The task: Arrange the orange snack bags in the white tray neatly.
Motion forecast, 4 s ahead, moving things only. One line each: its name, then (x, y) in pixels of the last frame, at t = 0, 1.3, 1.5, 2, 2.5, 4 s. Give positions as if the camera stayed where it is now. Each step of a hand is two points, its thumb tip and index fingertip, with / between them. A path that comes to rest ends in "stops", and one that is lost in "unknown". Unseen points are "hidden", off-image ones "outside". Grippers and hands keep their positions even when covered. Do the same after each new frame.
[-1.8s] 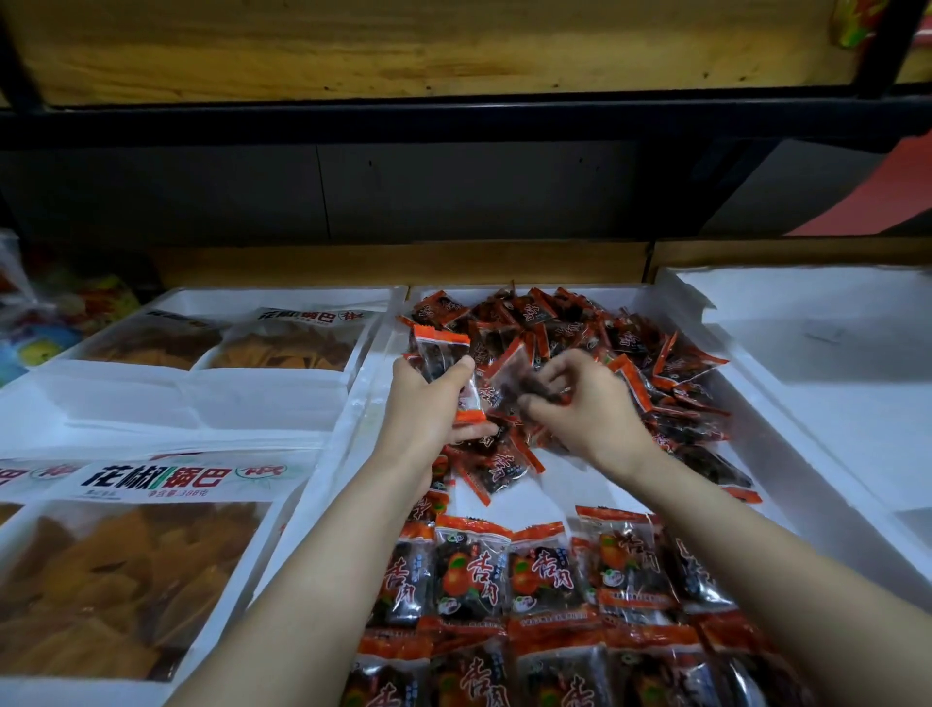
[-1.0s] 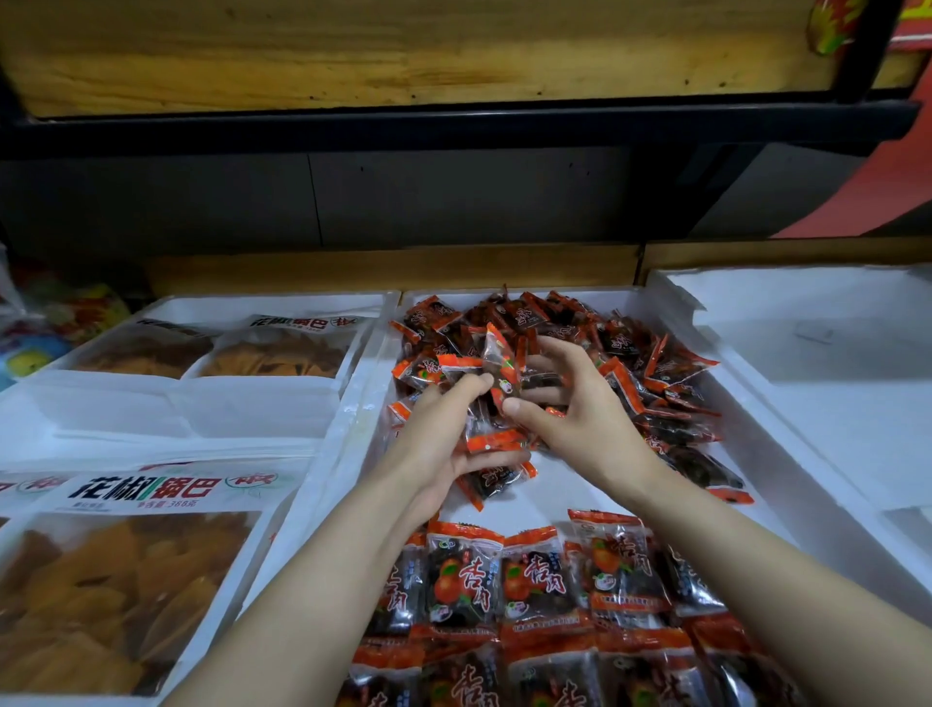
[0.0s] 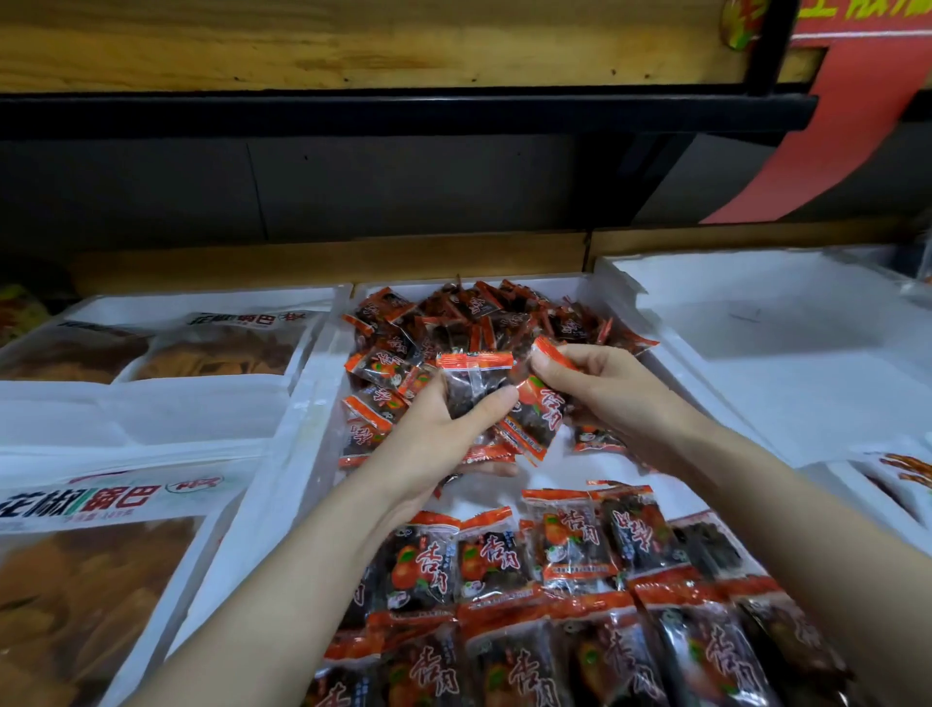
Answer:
orange snack bag: (536, 401) (732, 547) stops
orange snack bag: (476, 396) (519, 428) (518, 432) (526, 438) (569, 415) (680, 458)
left hand: (517, 387)/(515, 373) (546, 405)/(553, 417) (546, 405)/(549, 422) (552, 408)/(568, 416) (559, 416)/(556, 414) (529, 412)/(516, 410)
right hand: (524, 360)/(516, 387) (631, 472)/(612, 458) (604, 506)/(590, 493) (559, 410)/(546, 376) (591, 377)/(605, 387) (669, 460)/(662, 433)

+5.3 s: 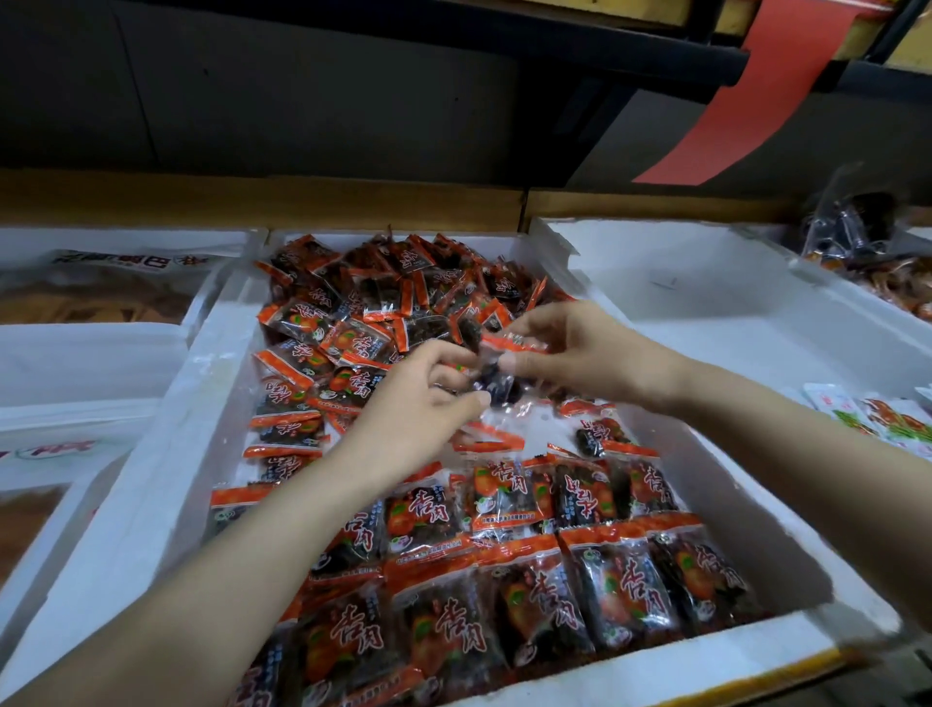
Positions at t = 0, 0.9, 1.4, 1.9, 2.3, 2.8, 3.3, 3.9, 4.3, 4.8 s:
orange snack bag: (504, 382) (537, 424) (540, 431) (543, 429) hidden hidden hidden hidden hidden hidden
orange snack bag: hidden (456, 381) (456, 381) (456, 381) (452, 386) (471, 416) (477, 421) (482, 421) (428, 438) (428, 438)
orange snack bag: hidden (380, 417) (380, 417) (384, 412) (387, 414) (409, 422) (418, 427) (431, 427) (356, 410) (356, 418)
left hand: (490, 388)/(485, 361) (519, 473)/(511, 436) (519, 473)/(512, 436) (382, 398)/(348, 357) (391, 420)/(349, 375) (419, 400)/(391, 395) (420, 404)/(397, 400) (439, 416)/(413, 396) (338, 428)/(317, 391) (315, 405)/(326, 370)
right hand: (494, 360)/(495, 354) (545, 441)/(505, 409) (547, 440)/(518, 422) (467, 376)/(472, 350) (440, 416)/(430, 363) (464, 433)/(445, 397) (484, 432)/(464, 400) (491, 426)/(456, 397) (421, 415)/(405, 380) (355, 454)/(340, 395)

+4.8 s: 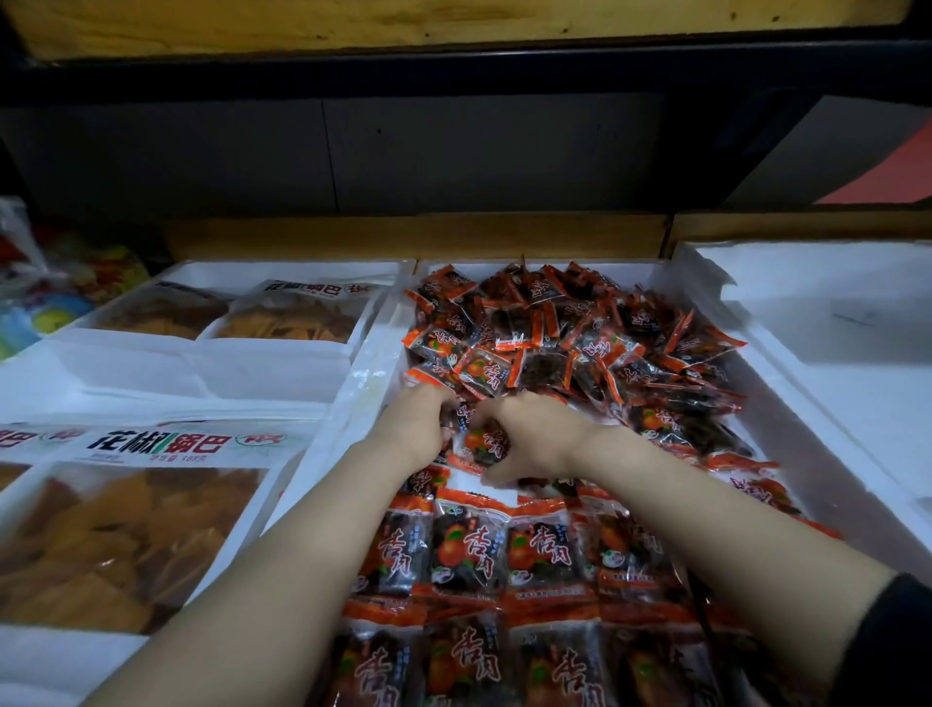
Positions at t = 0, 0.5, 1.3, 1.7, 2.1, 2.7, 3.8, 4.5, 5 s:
orange snack bag: (482, 442) (483, 473) stops
orange snack bag: hidden hidden (418, 347) (433, 354) (459, 359) hidden hidden hidden hidden
orange snack bag: hidden hidden (485, 349) (459, 300) (445, 301) (380, 317) (404, 357) (336, 319) (336, 319)
orange snack bag: hidden hidden hidden hidden hidden hidden (440, 319) (394, 322) (396, 324)
left hand: (445, 424)/(457, 392) (442, 407)/(449, 405) (418, 360)/(423, 363) (436, 341)/(433, 339) (456, 335)/(476, 325) (392, 302)/(394, 297) (398, 331)/(420, 337) (382, 287)/(378, 310) (385, 292)/(377, 317)
right hand: (479, 476)/(468, 417) (480, 422)/(464, 391) (490, 366)/(495, 358) (473, 305)/(479, 302) (478, 318)/(478, 311) (438, 360)/(439, 314) (430, 324)/(434, 302) (443, 375)/(437, 366) (421, 415)/(422, 417)

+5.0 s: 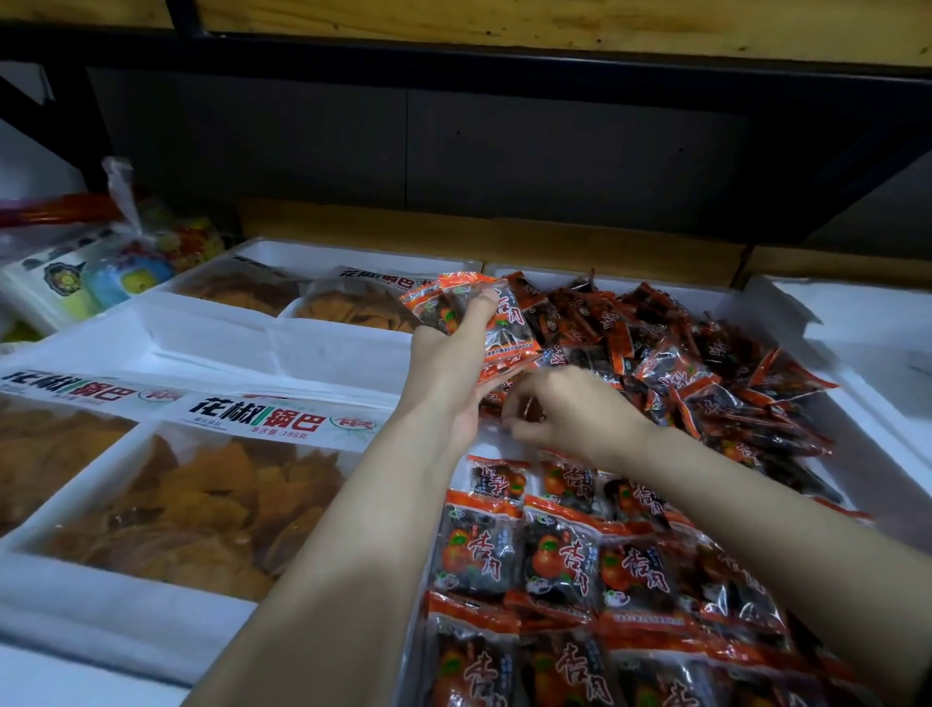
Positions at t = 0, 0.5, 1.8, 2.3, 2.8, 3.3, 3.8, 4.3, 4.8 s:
orange snack bag: (434, 312) (432, 314) (444, 320) (450, 324) (455, 326) (530, 369) (497, 347) (505, 349) (539, 378)
orange snack bag: (492, 324) (489, 327) (498, 337) (508, 342) (513, 344) (584, 403) (600, 435) (566, 467) (562, 480)
left hand: (492, 291)/(469, 315) (491, 291)/(461, 316) (501, 308)/(477, 327) (509, 312)/(486, 327) (517, 313)/(488, 329) (597, 394)/(581, 389) (534, 340)/(518, 339) (545, 344)/(527, 345) (576, 371)/(567, 372)
right hand: (504, 418)/(503, 420) (496, 467)/(486, 436) (484, 449)/(477, 427) (546, 476)/(538, 449) (540, 449)/(543, 453) (582, 368)/(566, 375) (587, 422)/(590, 420) (550, 448)/(545, 422) (612, 360)/(594, 356)

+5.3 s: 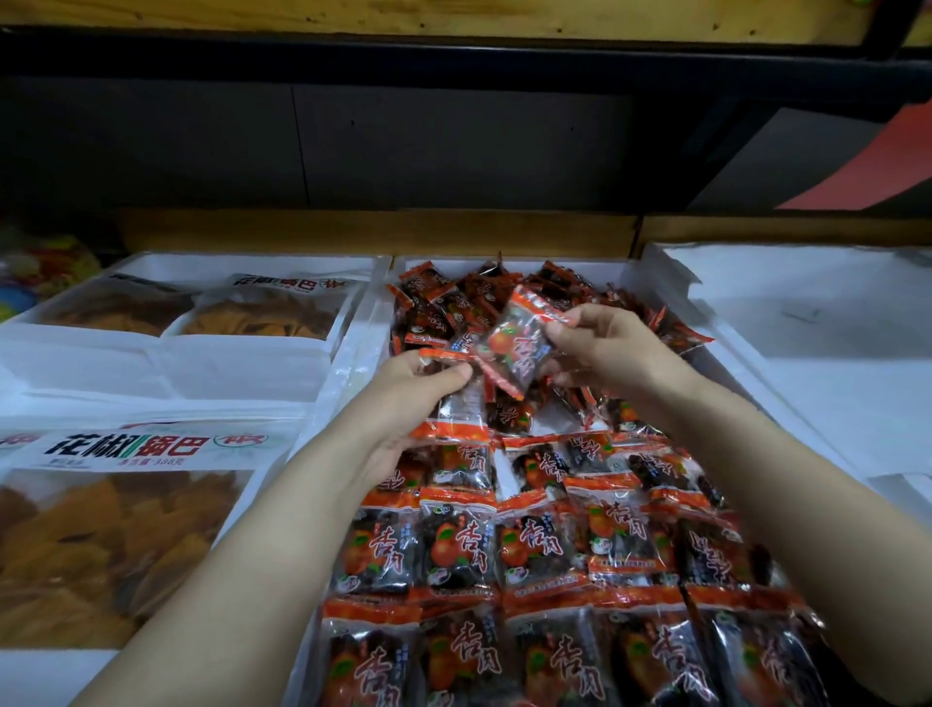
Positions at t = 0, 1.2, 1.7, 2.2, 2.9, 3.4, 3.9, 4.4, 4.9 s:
orange snack bag: (454, 396) (488, 404) (488, 365) (550, 383) (579, 443) (578, 464) stops
orange snack bag: (515, 343) (525, 465) stops
orange snack bag: hidden hidden hidden hidden (572, 345) (572, 345) (572, 345) (580, 344) (549, 341)
orange snack bag: hidden hidden hidden hidden (513, 385) (513, 385) (522, 384) (519, 376) (490, 360)
left hand: (476, 367)/(470, 367) (496, 385)/(495, 370) (479, 331)/(514, 353) (539, 414)/(539, 391) (536, 473)/(523, 408) (541, 471)/(525, 409) (542, 404)/(528, 361) (516, 365)/(503, 345) (501, 339)/(512, 344)
right hand: (543, 326)/(544, 337) (508, 347)/(508, 381) (502, 378)/(507, 372) (542, 359)/(544, 356) (561, 412)/(570, 410) (563, 409)/(586, 403) (586, 384)/(590, 362) (617, 347)/(602, 333) (567, 318)/(573, 340)

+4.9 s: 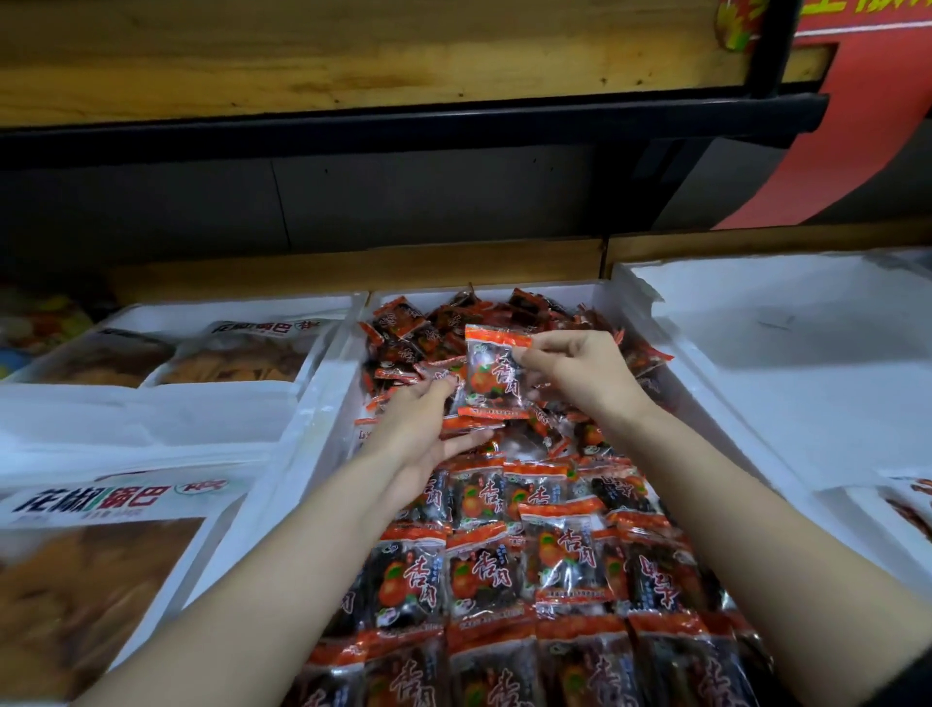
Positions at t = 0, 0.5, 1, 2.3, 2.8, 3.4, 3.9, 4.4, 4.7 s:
orange snack bag: (495, 373) (468, 382) (462, 381) (496, 404) (503, 415) (515, 426) (492, 398) (512, 419) (511, 421)
orange snack bag: (446, 394) (471, 433) (471, 434) hidden hidden hidden hidden hidden hidden
orange snack bag: (533, 423) (533, 423) (529, 432) (599, 472) (590, 484) (594, 475) (597, 479) (600, 482) (599, 474)
left hand: (453, 373)/(469, 376) (481, 379)/(470, 376) (474, 374)/(466, 377) (512, 401)/(493, 399) (516, 411)/(486, 407) (532, 427)/(521, 427) (508, 397)/(492, 399) (526, 419)/(509, 418) (526, 421)/(509, 417)
right hand: (511, 349)/(516, 371) (521, 386)/(524, 364) (508, 446)/(529, 391) (580, 452)/(561, 427) (565, 479)/(539, 450) (584, 502)/(553, 425) (545, 472)/(528, 464) (552, 438)/(549, 423) (588, 489)/(571, 436)

